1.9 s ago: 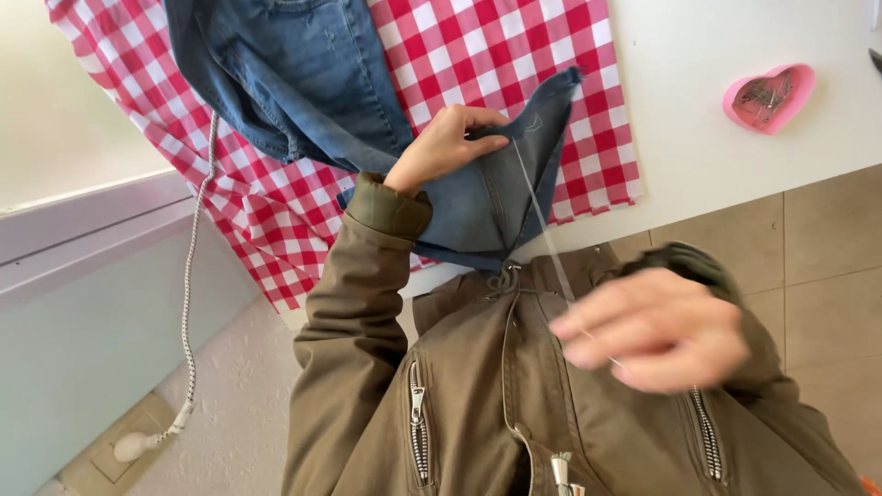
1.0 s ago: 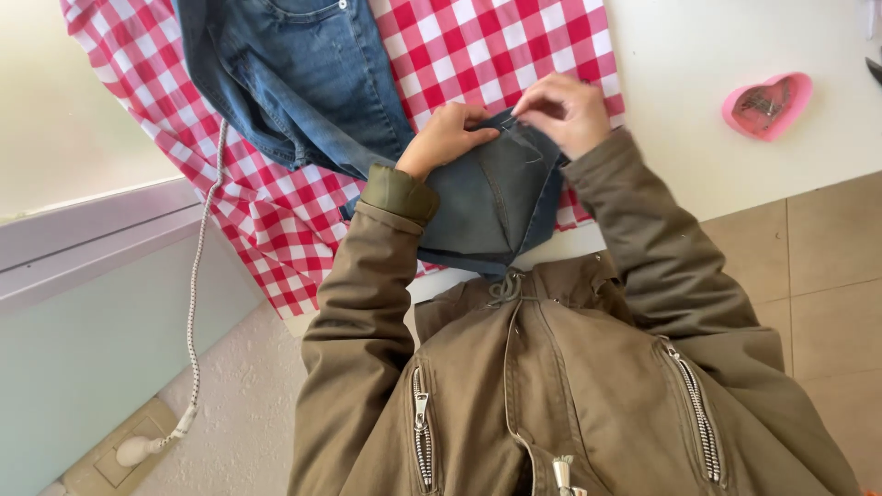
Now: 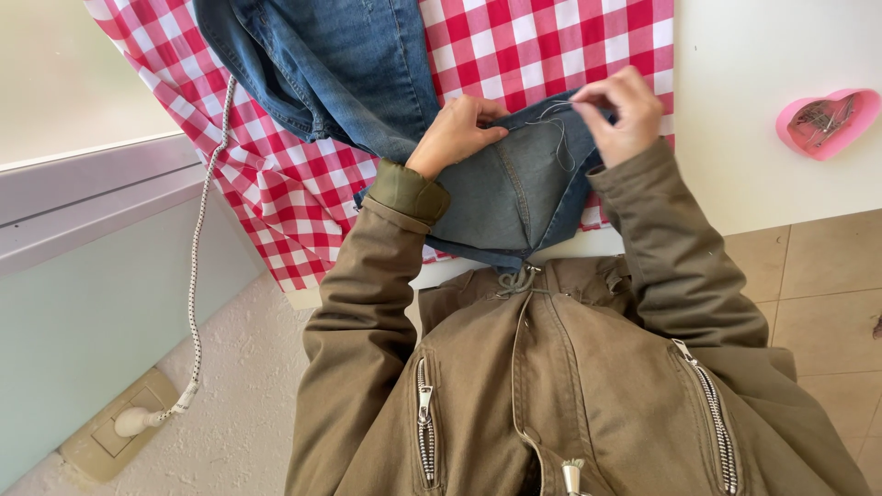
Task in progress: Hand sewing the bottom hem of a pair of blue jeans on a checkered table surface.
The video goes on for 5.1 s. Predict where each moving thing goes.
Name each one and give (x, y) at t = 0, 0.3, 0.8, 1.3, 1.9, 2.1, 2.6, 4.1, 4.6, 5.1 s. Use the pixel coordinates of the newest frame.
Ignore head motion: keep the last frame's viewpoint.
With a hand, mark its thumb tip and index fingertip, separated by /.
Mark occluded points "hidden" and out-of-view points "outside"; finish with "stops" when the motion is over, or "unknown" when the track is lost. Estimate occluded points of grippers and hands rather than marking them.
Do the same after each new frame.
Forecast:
blue jeans: (394, 146) (407, 169) (407, 169) (408, 152) (404, 136) (406, 138) (407, 137) (403, 130) stops
sewing needle with white thread: (566, 103) (594, 206) (633, 164) (636, 151) (555, 114) (556, 117) (558, 116) stops
left hand: (505, 131)/(506, 119) (555, 287)/(572, 282) outside (513, 162)/(500, 106) (531, 125)/(533, 114) (533, 125)/(535, 113) (536, 123)/(534, 113) (542, 129)/(552, 120) stops
right hand: (573, 106)/(580, 102) (613, 210)/(614, 206) (641, 158)/(646, 153) (637, 155)/(641, 146) (565, 111)/(567, 103) (571, 113)/(572, 106) stops

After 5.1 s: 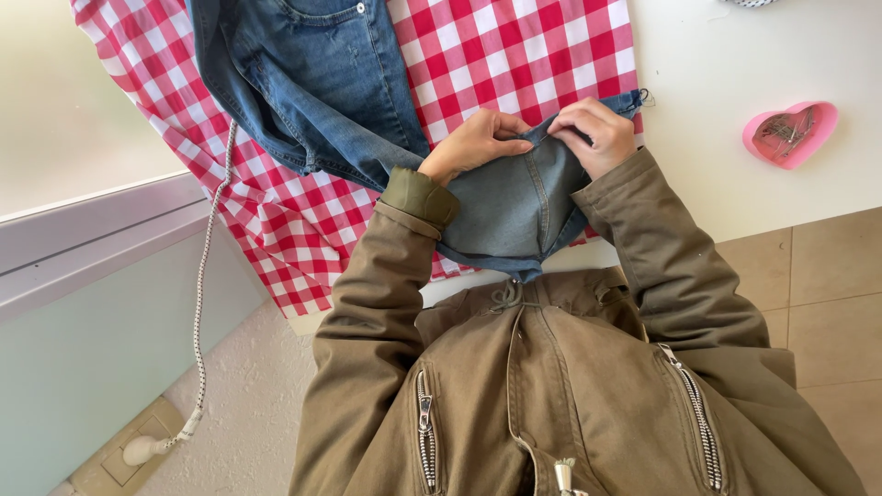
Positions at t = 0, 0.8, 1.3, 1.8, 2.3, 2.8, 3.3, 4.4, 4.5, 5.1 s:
sewing needle with white thread: (543, 135) (513, 157) (521, 155) (623, 316) (612, 176) (515, 138) (515, 139) (516, 143) stops
left hand: (530, 149)/(537, 141) (519, 148)/(526, 138) (522, 152)/(525, 142) (514, 144)/(521, 131) (508, 145)/(505, 127) (494, 150)/(487, 139) (491, 151)/(486, 137) (500, 156)/(505, 146) stops
right hand: (553, 131)/(555, 125) (515, 165)/(514, 163) (529, 158)/(523, 154) (688, 373)/(665, 355) (619, 173)/(623, 172) (528, 132)/(529, 125) (528, 135)/(529, 129) (526, 138)/(522, 129) (527, 139)/(524, 130) (527, 144)/(528, 135)

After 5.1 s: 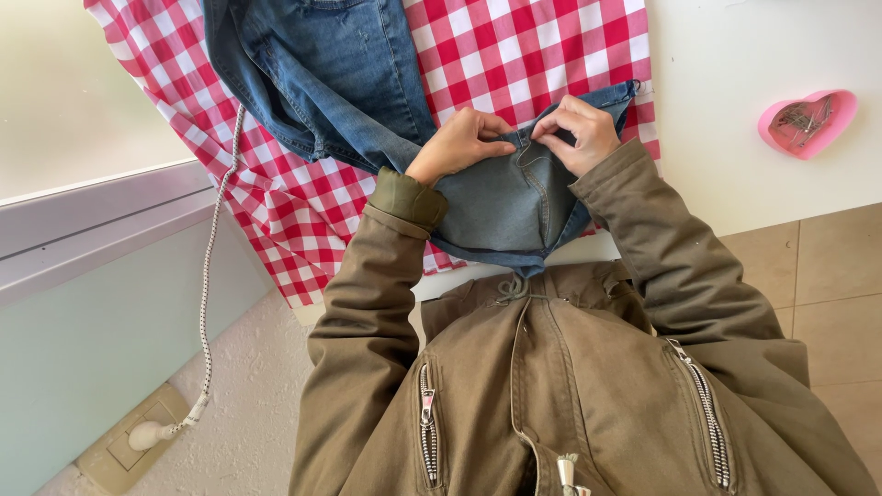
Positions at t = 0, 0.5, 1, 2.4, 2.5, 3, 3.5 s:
blue jeans: (394, 150) (393, 147) (392, 148) (413, 170) (395, 158) (417, 207) (385, 172)
left hand: (512, 150)/(517, 140) (515, 148)/(516, 142) (512, 145)/(515, 140) (463, 235)/(471, 213) (435, 207)/(446, 189) (408, 247)/(415, 252) (369, 201)/(390, 170)
right hand: (536, 139)/(538, 130) (526, 146)/(528, 131) (517, 148)/(516, 142) (659, 120)/(666, 118) (688, 113)/(695, 118) (663, 242)/(667, 257) (529, 284)/(526, 288)

